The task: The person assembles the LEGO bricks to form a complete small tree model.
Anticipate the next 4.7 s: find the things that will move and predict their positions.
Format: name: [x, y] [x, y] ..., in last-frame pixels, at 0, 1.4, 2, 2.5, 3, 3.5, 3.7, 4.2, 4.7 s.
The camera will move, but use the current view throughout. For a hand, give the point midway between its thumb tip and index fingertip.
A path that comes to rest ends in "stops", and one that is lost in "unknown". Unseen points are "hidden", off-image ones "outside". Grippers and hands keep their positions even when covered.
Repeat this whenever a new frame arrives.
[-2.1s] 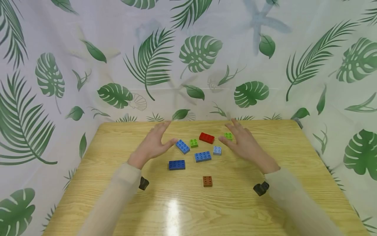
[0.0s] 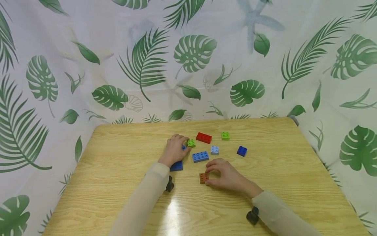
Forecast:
lime green square brick: [191, 143] [199, 163] [202, 172] [204, 174] stops
left hand: [196, 141] [202, 160] [206, 169] [208, 171] stops
right hand: [210, 173] [209, 173] [209, 172] [209, 172] [209, 172] [209, 173] [209, 172] [209, 172] [219, 154]

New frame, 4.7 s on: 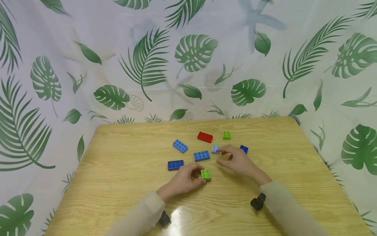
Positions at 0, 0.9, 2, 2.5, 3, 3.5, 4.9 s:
pale blue square brick: [216, 149] [216, 149] [211, 154] [207, 165] [205, 171] stops
right hand: [220, 153] [220, 147] [217, 152] [212, 162] [210, 168] stops

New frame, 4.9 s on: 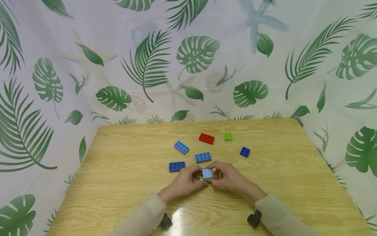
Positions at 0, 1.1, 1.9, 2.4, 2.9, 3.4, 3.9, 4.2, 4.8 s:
long dark blue brick: [177, 167] [177, 167] [177, 166] [180, 164] [190, 167] [195, 169] [197, 172] stops
left hand: [211, 173] [187, 159] [187, 163] [189, 162] [198, 164] [203, 167] [206, 169] stops

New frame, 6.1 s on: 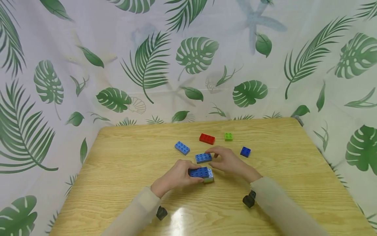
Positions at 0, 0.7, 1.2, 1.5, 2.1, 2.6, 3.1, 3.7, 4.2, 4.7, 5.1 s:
long medium blue brick: [204, 158] [203, 159] [204, 158] [209, 158] [219, 161] [219, 169] stops
left hand: [207, 169] [208, 169] [208, 169] [208, 169] [207, 169] [208, 170] [208, 170] [208, 170] [207, 164] [191, 146] [187, 144]
right hand: [212, 155] [204, 156] [206, 155] [210, 156] [217, 158] [216, 165] stops

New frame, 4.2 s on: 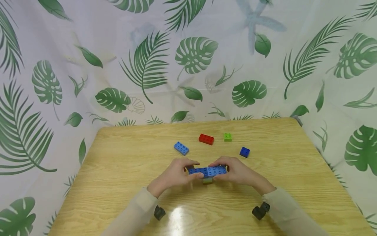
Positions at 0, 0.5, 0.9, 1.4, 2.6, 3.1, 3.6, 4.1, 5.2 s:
lime green square brick: [207, 182] [208, 181] [207, 181] [207, 181] [208, 181] [206, 179] [203, 176] stops
long dark blue brick: [198, 172] [198, 173] [198, 174] [198, 174] [199, 173] [196, 171] [195, 169] [194, 169] [187, 166]
long medium blue brick: [181, 148] [181, 148] [182, 148] [182, 149] [186, 151] [190, 154] [195, 161] [197, 163] [198, 164]
left hand: [206, 164] [190, 146] [187, 144] [187, 145] [190, 150] [193, 154] [198, 159] [200, 161] [200, 164]
right hand: [215, 168] [215, 167] [215, 168] [216, 168] [215, 167] [213, 165] [211, 163] stops

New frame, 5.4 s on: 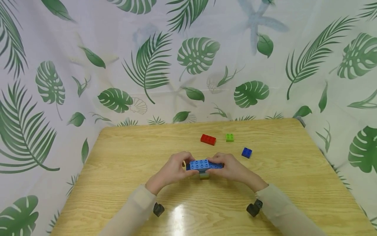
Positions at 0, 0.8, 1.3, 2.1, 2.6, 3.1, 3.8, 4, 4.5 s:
dark blue square brick: [247, 153] [247, 153] [247, 153] [247, 153] [247, 153] [249, 151] [247, 151] [245, 152] [232, 149]
right hand: [211, 161] [211, 162] [211, 163] [222, 151] [243, 147] [247, 147] [246, 148] [245, 148] [233, 147]

